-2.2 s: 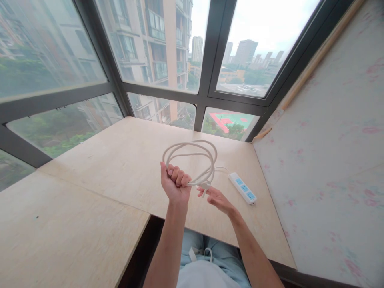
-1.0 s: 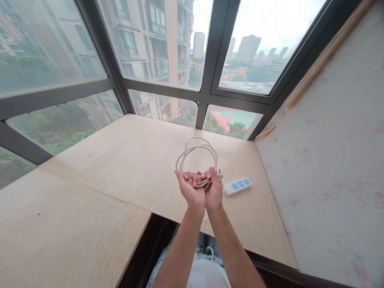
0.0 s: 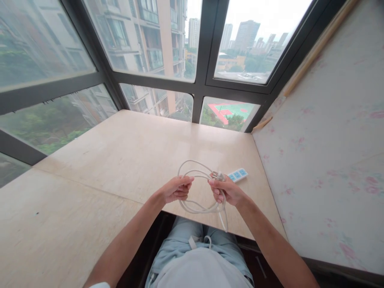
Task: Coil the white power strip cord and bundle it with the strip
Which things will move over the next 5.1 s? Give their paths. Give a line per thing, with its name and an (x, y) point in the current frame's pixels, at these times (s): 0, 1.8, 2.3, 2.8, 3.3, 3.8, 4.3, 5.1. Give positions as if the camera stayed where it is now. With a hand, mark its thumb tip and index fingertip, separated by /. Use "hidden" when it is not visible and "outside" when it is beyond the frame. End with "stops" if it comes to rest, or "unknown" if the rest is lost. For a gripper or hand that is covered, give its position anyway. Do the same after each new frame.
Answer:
white power strip with cord: (205, 187) (214, 201) (212, 208) (207, 204) (208, 183) (209, 182) (213, 188) (214, 183)
right hand: (209, 183)/(212, 183) (205, 210)/(199, 208) (211, 219)/(195, 208) (206, 206)/(204, 192) (219, 200)/(210, 189) (217, 170)/(216, 179) (214, 170)/(219, 178) (214, 165)/(216, 173)

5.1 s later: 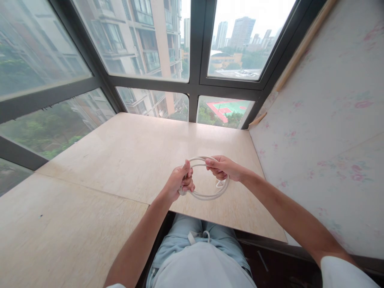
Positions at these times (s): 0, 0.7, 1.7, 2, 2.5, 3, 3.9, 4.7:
white power strip with cord: (207, 178) (216, 131) (202, 165) (201, 166) (208, 168) (216, 166) (233, 170) (246, 167)
left hand: (189, 160)/(189, 175) (187, 99)/(186, 129) (175, 153)/(188, 167) (175, 158)/(188, 171) (190, 167)/(202, 176) (207, 172)/(209, 173) (211, 149)/(209, 164) (238, 154)/(232, 160)
right hand: (206, 160)/(209, 168) (207, 167)/(204, 159) (221, 161)/(212, 164) (229, 160)/(210, 160) (223, 155)/(218, 162) (229, 150)/(229, 160) (244, 152)/(246, 160) (257, 151)/(256, 157)

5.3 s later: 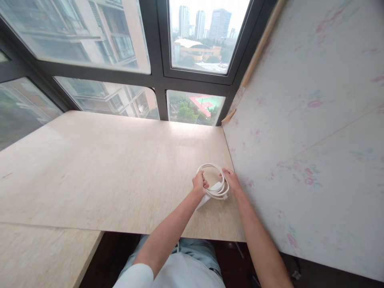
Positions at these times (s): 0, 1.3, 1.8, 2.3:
white power strip with cord: (212, 185) (212, 194) (216, 191) (220, 177)
right hand: (222, 168)/(220, 174) (215, 187)/(220, 185) (222, 182)/(224, 178) (226, 167)/(226, 166)

